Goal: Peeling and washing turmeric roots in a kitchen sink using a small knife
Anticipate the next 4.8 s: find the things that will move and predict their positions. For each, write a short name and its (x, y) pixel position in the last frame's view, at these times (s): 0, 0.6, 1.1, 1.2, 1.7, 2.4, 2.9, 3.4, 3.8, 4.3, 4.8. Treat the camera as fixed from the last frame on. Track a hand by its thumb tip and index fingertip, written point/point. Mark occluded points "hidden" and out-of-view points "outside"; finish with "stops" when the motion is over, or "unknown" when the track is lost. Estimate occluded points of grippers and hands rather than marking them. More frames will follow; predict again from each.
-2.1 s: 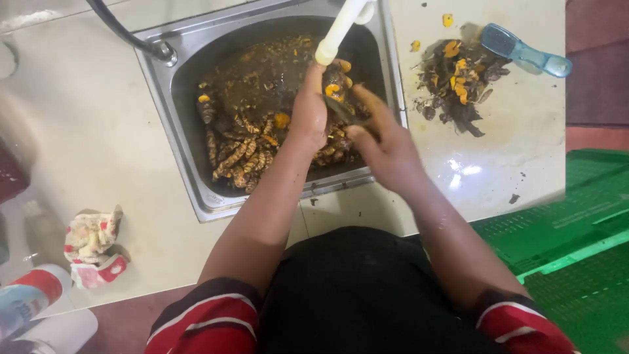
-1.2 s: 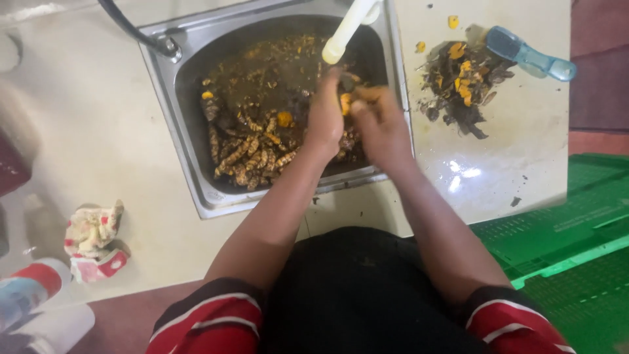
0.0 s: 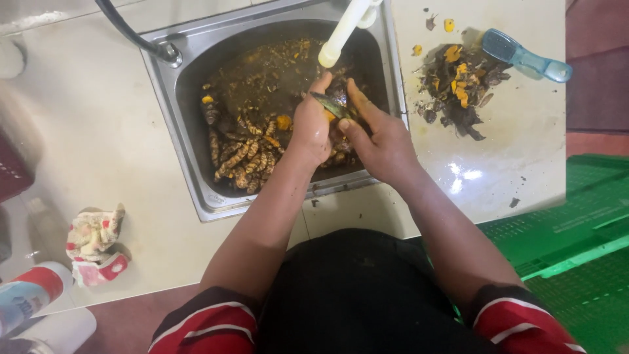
small knife: (340, 111) (355, 107) (352, 114) (351, 113) (388, 98) (346, 115) (353, 104) (352, 110) (374, 112) (440, 129) (326, 123)
large knobby turmeric root: (335, 104) (340, 117) (343, 112) (343, 113) (344, 111) (338, 107) (341, 115) (339, 115) (348, 115) (323, 85) (330, 100)
left hand: (329, 72)/(339, 81) (332, 88)/(343, 90) (340, 86)/(343, 88) (338, 88)/(344, 90) (343, 76)/(348, 86) (341, 77)/(345, 77) (345, 85)/(353, 87) (337, 90)/(352, 89) (355, 91)/(359, 96) (314, 55)/(335, 80) (323, 67)/(333, 84)
right hand: (347, 126)/(349, 87) (365, 125)/(356, 97) (359, 124)/(356, 95) (356, 124)/(355, 94) (388, 96)/(390, 74) (351, 127)/(353, 88) (354, 115)/(354, 89) (361, 123)/(353, 104) (380, 103)/(374, 96) (441, 131)/(468, 101) (327, 137)/(343, 99)

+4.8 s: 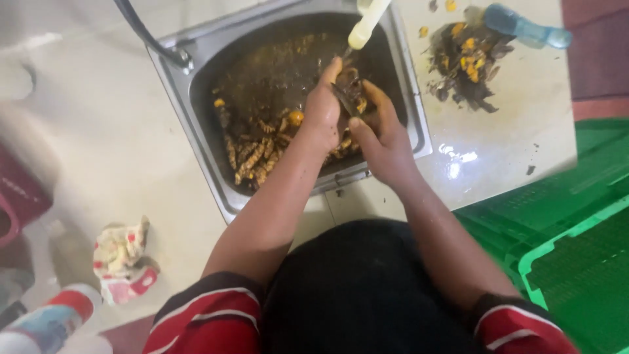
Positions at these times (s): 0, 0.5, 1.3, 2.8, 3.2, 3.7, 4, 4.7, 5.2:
small knife: (351, 110) (354, 105) (398, 113) (364, 118) (351, 112) (423, 101) (414, 106) (361, 118) (363, 109)
large knobby turmeric root: (348, 88) (350, 101) (356, 102) (354, 95) (350, 100) (351, 100) (355, 96) (355, 102) (354, 104)
left hand: (339, 57)/(350, 73) (346, 73)/(348, 96) (348, 72)/(367, 89) (344, 66)/(359, 77) (351, 73)/(357, 86) (339, 66)/(353, 84) (345, 60)/(344, 76) (351, 82)/(357, 91) (342, 97)/(350, 91)
right hand: (355, 122)/(364, 84) (357, 114)/(360, 97) (393, 119)/(406, 76) (363, 132)/(365, 93) (357, 121)/(358, 99) (425, 98)/(432, 83) (413, 116)/(424, 81) (366, 129)/(364, 108) (366, 116)/(365, 114)

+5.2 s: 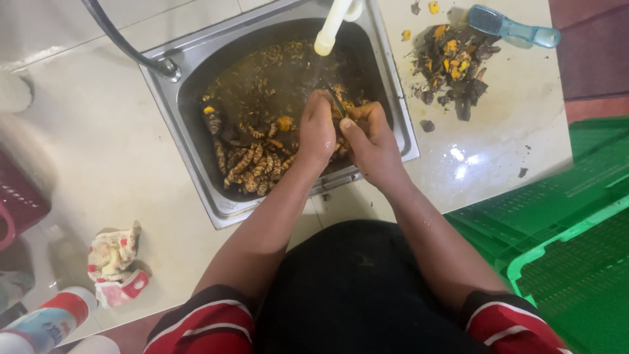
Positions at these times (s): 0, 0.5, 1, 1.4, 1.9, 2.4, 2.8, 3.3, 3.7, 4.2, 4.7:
small knife: (344, 113) (407, 99) (347, 121) (337, 131) (339, 123) (338, 133) (342, 125) (358, 121) (430, 105) (343, 131) (348, 115)
large knobby turmeric root: (338, 107) (322, 109) (330, 100) (330, 104) (336, 107) (335, 111) (334, 118) (340, 124) (328, 110) (336, 110) (342, 117)
left hand: (324, 101)/(334, 94) (317, 82)/(319, 89) (321, 79)/(334, 87) (319, 86)/(332, 93) (324, 94)/(337, 101) (328, 91)/(343, 95) (330, 93)/(342, 98) (344, 96)/(355, 98) (322, 79)/(340, 92) (329, 87)/(344, 94) (340, 97)/(356, 101)
right hand: (347, 120)/(347, 117) (403, 98)/(411, 90) (345, 137)/(350, 102) (336, 139)/(339, 109) (340, 135)/(343, 120) (340, 144)/(345, 113) (346, 138)/(349, 113) (362, 122)/(363, 115) (435, 107)/(442, 87) (346, 141)/(347, 111) (345, 127)/(350, 115)

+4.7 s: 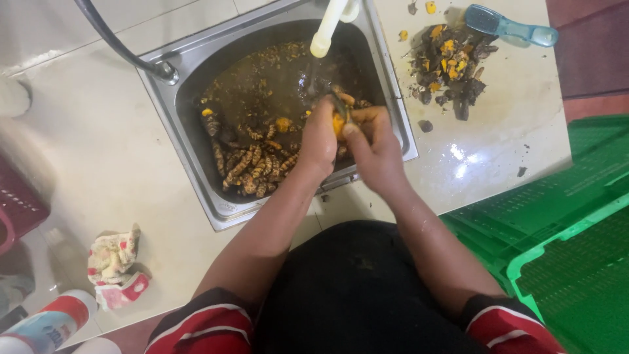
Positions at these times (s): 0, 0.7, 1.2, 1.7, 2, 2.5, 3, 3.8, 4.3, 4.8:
small knife: (346, 116) (366, 126) (342, 128) (345, 133) (343, 129) (344, 124) (437, 101) (335, 125) (337, 117) (340, 123)
large knobby turmeric root: (340, 118) (336, 114) (337, 113) (334, 120) (335, 121) (336, 130) (322, 106) (331, 103) (334, 115) (338, 113)
left hand: (338, 98)/(354, 102) (330, 80)/(343, 89) (337, 89)/(348, 91) (333, 92)/(342, 96) (335, 99)/(339, 109) (333, 105)/(339, 115) (313, 79)/(326, 95) (322, 84)/(337, 92) (323, 100)/(340, 108) (334, 94)/(339, 106)
right hand: (343, 128)/(348, 116) (357, 138)/(366, 92) (348, 138)/(348, 104) (351, 144)/(352, 107) (350, 139)/(350, 103) (346, 134)/(345, 113) (435, 94)/(455, 86) (339, 137)/(339, 98) (338, 130)/(339, 112) (346, 134)/(349, 100)

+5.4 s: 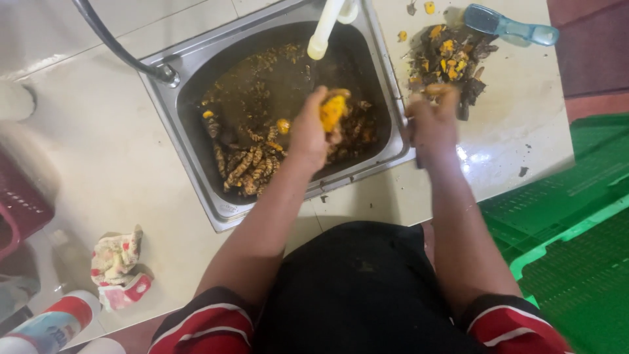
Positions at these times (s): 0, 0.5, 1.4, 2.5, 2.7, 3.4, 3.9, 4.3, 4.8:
small knife: (415, 110) (345, 122) (426, 99) (343, 116) (347, 113) (373, 108) (393, 112) (336, 123) (340, 114)
large knobby turmeric root: (333, 109) (339, 106) (313, 102) (331, 118) (336, 124) (342, 117) (327, 100) (333, 102) (334, 108)
left hand: (324, 85)/(335, 101) (334, 77)/(346, 85) (292, 73)/(323, 91) (335, 100)/(340, 106) (338, 107)/(342, 113) (342, 95)/(351, 106) (324, 73)/(330, 92) (334, 80)/(337, 84) (340, 91)/(345, 98)
right hand: (415, 106)/(428, 88) (347, 134)/(347, 97) (427, 95)/(430, 87) (342, 128)/(341, 103) (352, 121)/(345, 111) (372, 106)/(366, 99) (376, 116)/(384, 109) (338, 137)/(344, 95) (339, 126)/(341, 102)

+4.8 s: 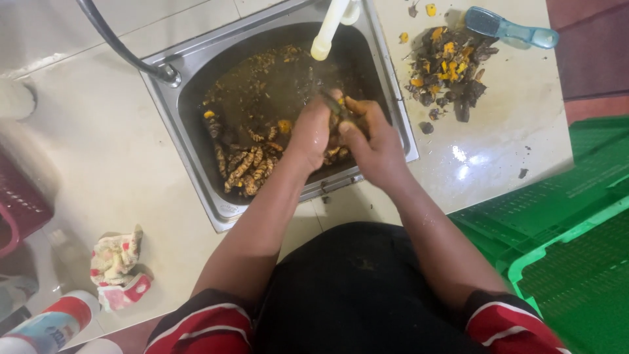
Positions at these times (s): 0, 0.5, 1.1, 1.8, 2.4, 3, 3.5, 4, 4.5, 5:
small knife: (343, 115) (442, 101) (345, 124) (345, 120) (449, 104) (345, 120) (351, 110) (355, 112) (431, 100) (343, 118)
large knobby turmeric root: (336, 109) (326, 106) (340, 112) (337, 121) (323, 83) (340, 99) (341, 112) (345, 118) (320, 90) (339, 96)
left hand: (342, 92)/(347, 100) (323, 82)/(328, 104) (346, 93)/(351, 94) (339, 101)/(345, 110) (311, 62)/(339, 71) (335, 78)/(353, 90) (337, 102)/(350, 105) (336, 101)/(349, 103) (307, 64)/(327, 79) (333, 76)/(345, 83)
right hand: (342, 127)/(343, 103) (447, 96)/(455, 91) (346, 137)/(346, 104) (350, 131)/(342, 114) (449, 104)/(450, 83) (347, 131)/(348, 94) (356, 121)/(352, 100) (359, 121)/(356, 104) (433, 105)/(447, 78) (347, 129)/(348, 94)

